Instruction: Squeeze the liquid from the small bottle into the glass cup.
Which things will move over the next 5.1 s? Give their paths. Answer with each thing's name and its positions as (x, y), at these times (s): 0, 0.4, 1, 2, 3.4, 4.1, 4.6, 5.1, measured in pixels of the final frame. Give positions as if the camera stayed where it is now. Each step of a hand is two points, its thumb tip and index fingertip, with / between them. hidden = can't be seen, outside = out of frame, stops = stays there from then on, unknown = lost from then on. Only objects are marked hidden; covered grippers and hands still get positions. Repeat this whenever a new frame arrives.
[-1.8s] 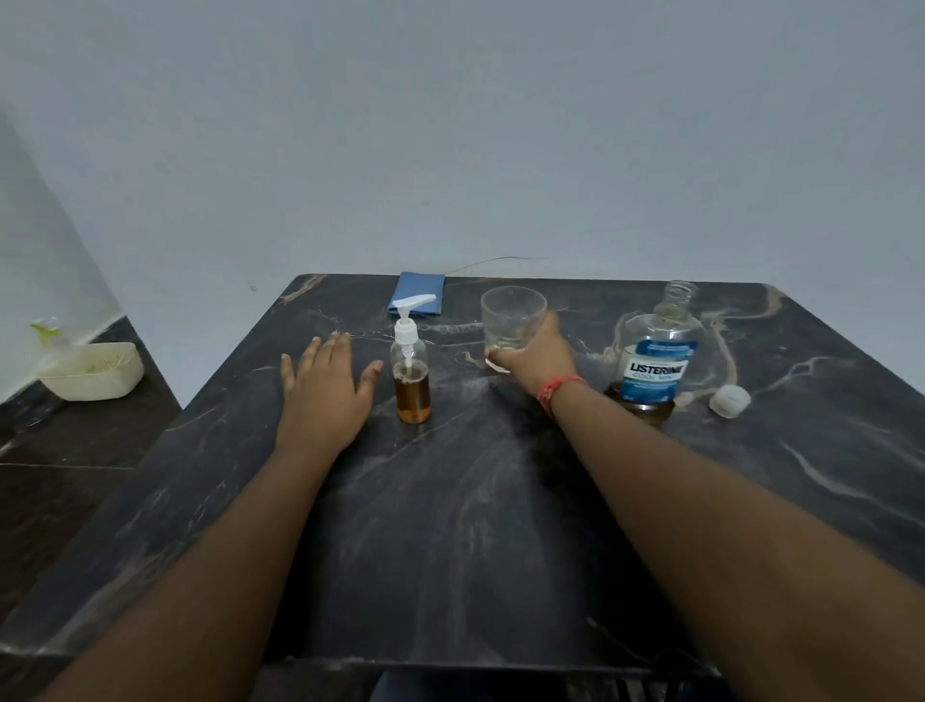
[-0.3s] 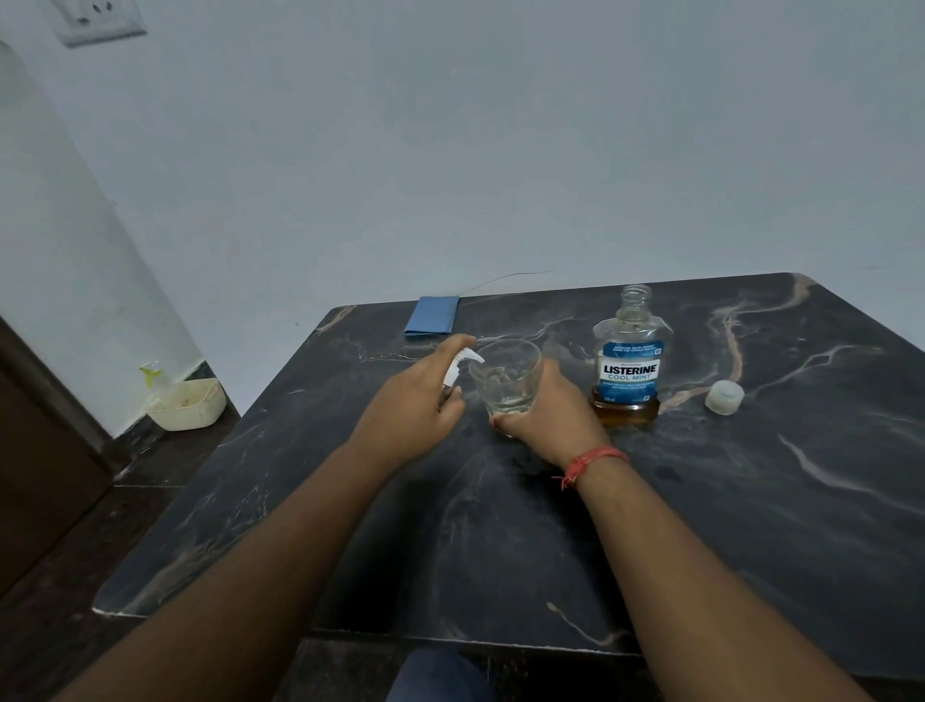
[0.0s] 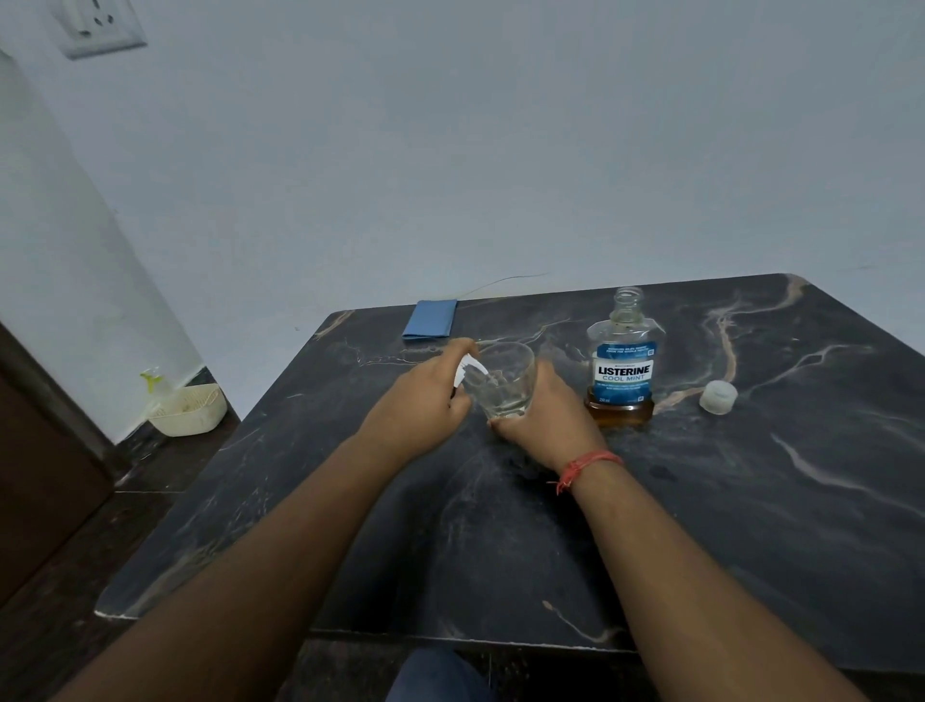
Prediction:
small pump bottle with amber liquid: (458, 385) (461, 373) (473, 376) (457, 367) (421, 399) (438, 345) (474, 288) (478, 276)
clear glass cup: (502, 381) (499, 378) (501, 378) (497, 379) (508, 385) (504, 339) (526, 286) (524, 278)
left hand: (461, 385)/(477, 348) (460, 380)/(476, 339) (468, 380)/(484, 346) (456, 371)/(470, 332) (439, 433)/(424, 397) (456, 378)/(442, 351) (485, 318)/(468, 303) (488, 304)/(472, 292)
right hand: (486, 422)/(518, 375) (489, 418)/(524, 370) (486, 418)/(520, 374) (484, 415)/(526, 365) (483, 414)/(529, 364) (485, 360)/(524, 328) (510, 304)/(545, 287) (515, 297)/(544, 280)

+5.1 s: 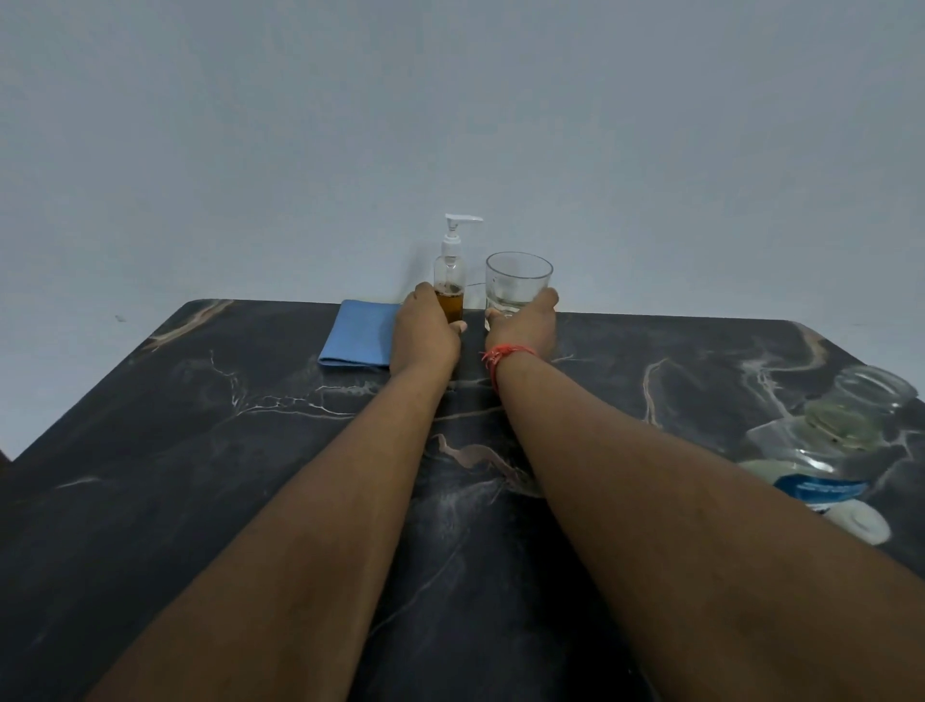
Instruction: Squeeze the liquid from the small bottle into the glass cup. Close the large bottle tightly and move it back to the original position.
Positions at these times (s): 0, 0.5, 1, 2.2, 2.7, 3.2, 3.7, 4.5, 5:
large Listerine bottle: (809, 466) (809, 466) (809, 466) (792, 497) (787, 511) (793, 536) (798, 540) stops
white bottle cap: (858, 522) (858, 522) (858, 522) (861, 546) (893, 544) outside outside outside outside
left hand: (459, 320)/(433, 298) (461, 319)/(429, 305) (460, 393)/(444, 377) (789, 548)/(727, 450) (770, 563)/(720, 465) (767, 583)/(720, 480) (770, 584)/(724, 484) (762, 584)/(725, 489) (758, 581)/(719, 484)
right hand: (499, 314)/(540, 295) (492, 319)/(549, 294) (482, 406)/(527, 363) (890, 565)/(870, 523) (897, 555)/(903, 530) outside outside (874, 444)/(845, 372) (901, 438)/(853, 395)

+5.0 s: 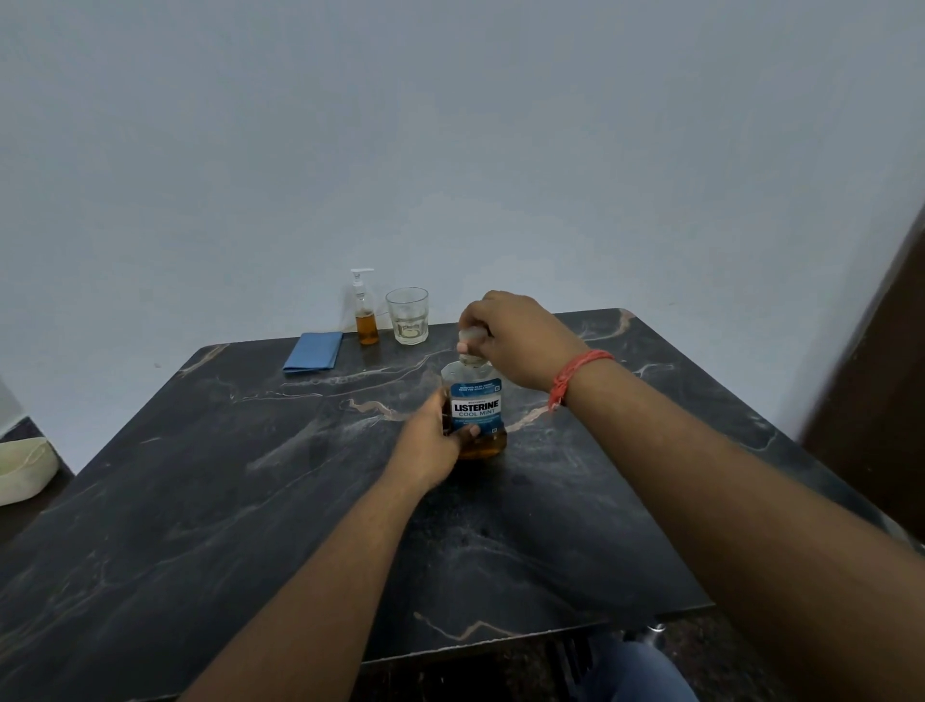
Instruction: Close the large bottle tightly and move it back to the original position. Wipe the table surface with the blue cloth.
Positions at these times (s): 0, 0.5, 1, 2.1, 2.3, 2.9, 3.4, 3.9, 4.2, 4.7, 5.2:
large Listerine bottle: (474, 400) (474, 399) (475, 398) (474, 388) (485, 363) (475, 299) (470, 290) stops
white bottle cap: (471, 339) (472, 338) (472, 343) (471, 335) (483, 314) (471, 263) (467, 255) stops
folded blue cloth: (314, 352) (314, 352) (314, 352) (314, 352) (314, 352) (314, 352) (314, 352) (314, 352) (314, 352) (310, 347) (308, 396)
left hand: (474, 427)/(464, 389) (474, 427)/(463, 390) (474, 427)/(462, 389) (393, 427)/(368, 395) (395, 413)/(371, 382) (407, 366)/(388, 348) (405, 365)/(386, 350) (344, 378)/(326, 362) (269, 406)/(249, 391) stops
right hand: (460, 340)/(462, 329) (452, 345)/(468, 329) (467, 342)/(467, 325) (440, 417)/(491, 391) (453, 388)/(493, 370) (452, 320)/(483, 308) (449, 312)/(478, 302) (394, 361)/(403, 352) (299, 387)/(318, 360) (297, 361)/(308, 349) (312, 414)/(307, 408)

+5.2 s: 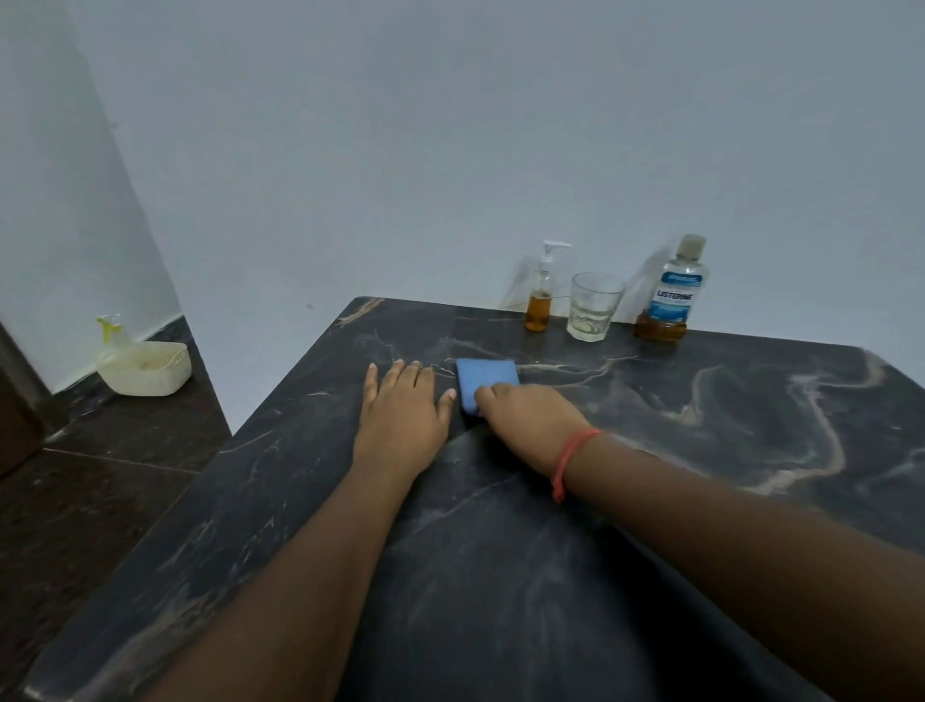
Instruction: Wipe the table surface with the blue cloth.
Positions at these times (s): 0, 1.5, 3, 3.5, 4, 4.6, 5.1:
folded blue cloth: (488, 384) (611, 522) (745, 586) (749, 607) (770, 588) (755, 589) (828, 597)
left hand: (448, 389)/(424, 368) (464, 512)/(445, 474) (612, 529)/(574, 483) (628, 545)/(592, 502) (622, 548)/(590, 503) (626, 547)/(592, 499) (636, 553)/(597, 496)
right hand: (497, 408)/(488, 399) (579, 579)/(565, 506) (722, 641)/(700, 551) (751, 687)/(718, 584) (758, 655)/(741, 563) (756, 668)/(728, 574) (815, 657)/(792, 571)

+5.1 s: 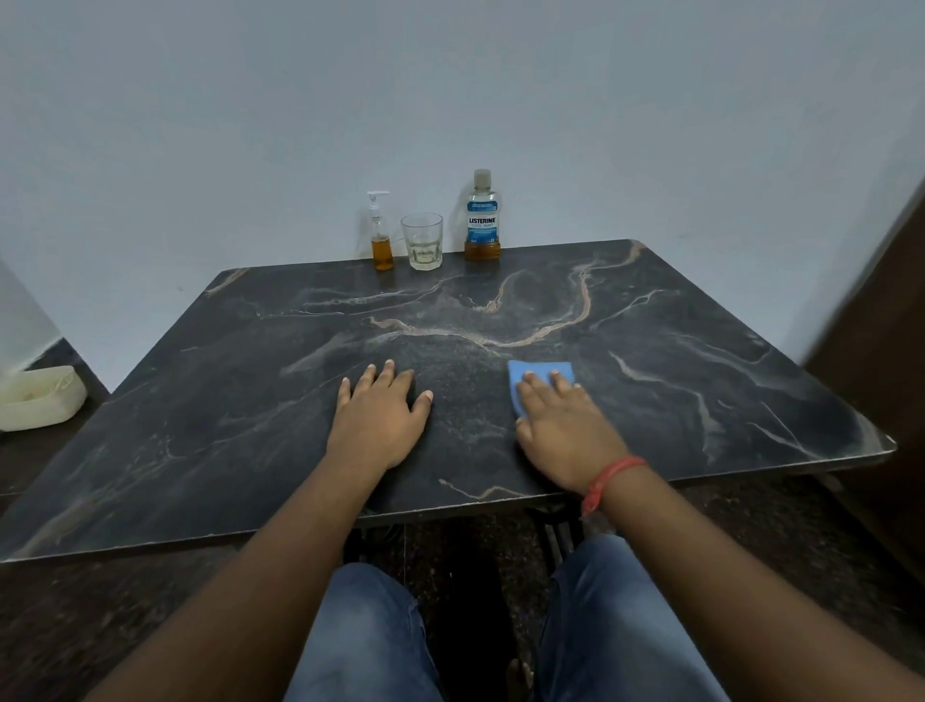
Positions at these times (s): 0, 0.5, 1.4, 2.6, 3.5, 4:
folded blue cloth: (542, 385) (555, 379) (571, 403) (660, 381) (751, 364) (576, 362)
left hand: (425, 389)/(408, 366) (427, 388)/(407, 362) (425, 389)/(408, 366) (541, 393)/(523, 363) stops
right hand: (521, 414)/(519, 375) (554, 405)/(542, 369) (574, 436)/(560, 396) (659, 407)/(645, 377) (746, 385)/(735, 370) (587, 386)/(571, 366)

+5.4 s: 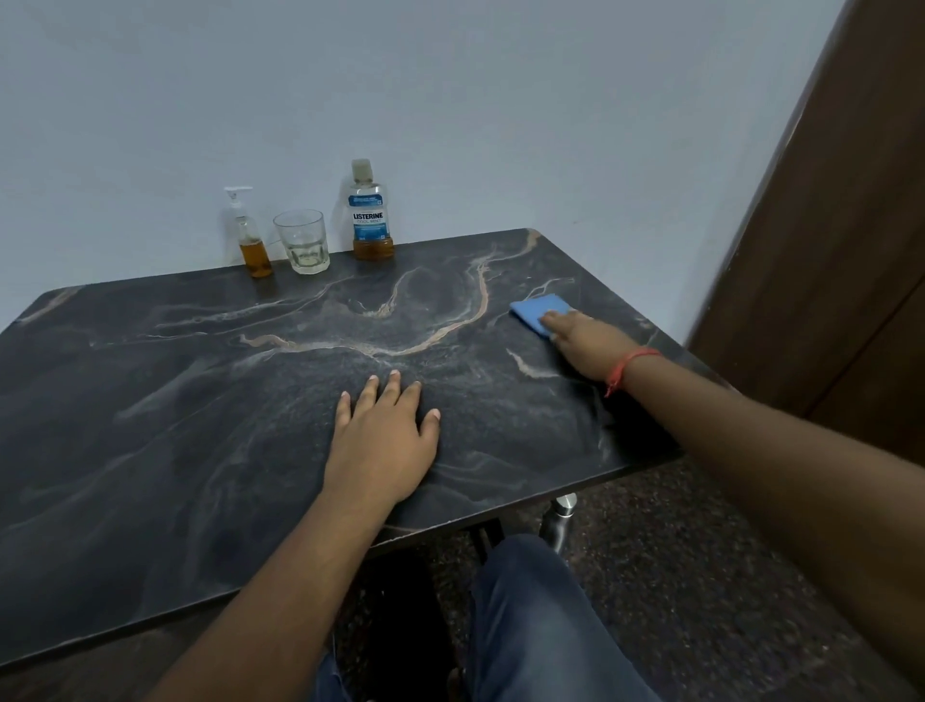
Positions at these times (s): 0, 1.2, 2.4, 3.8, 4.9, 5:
folded blue cloth: (545, 314) (360, 360) (207, 463) (329, 348) (237, 382) (300, 348)
left hand: (431, 405)/(414, 372) (358, 394)/(341, 360) (163, 408)/(155, 402) (174, 409)/(156, 395) (190, 415)/(165, 396) (188, 417)/(163, 397)
right hand: (562, 335)/(552, 327) (376, 397)/(358, 379) (230, 502)/(199, 478) (356, 370)/(332, 354) (284, 392)/(261, 382) (329, 363)/(312, 353)

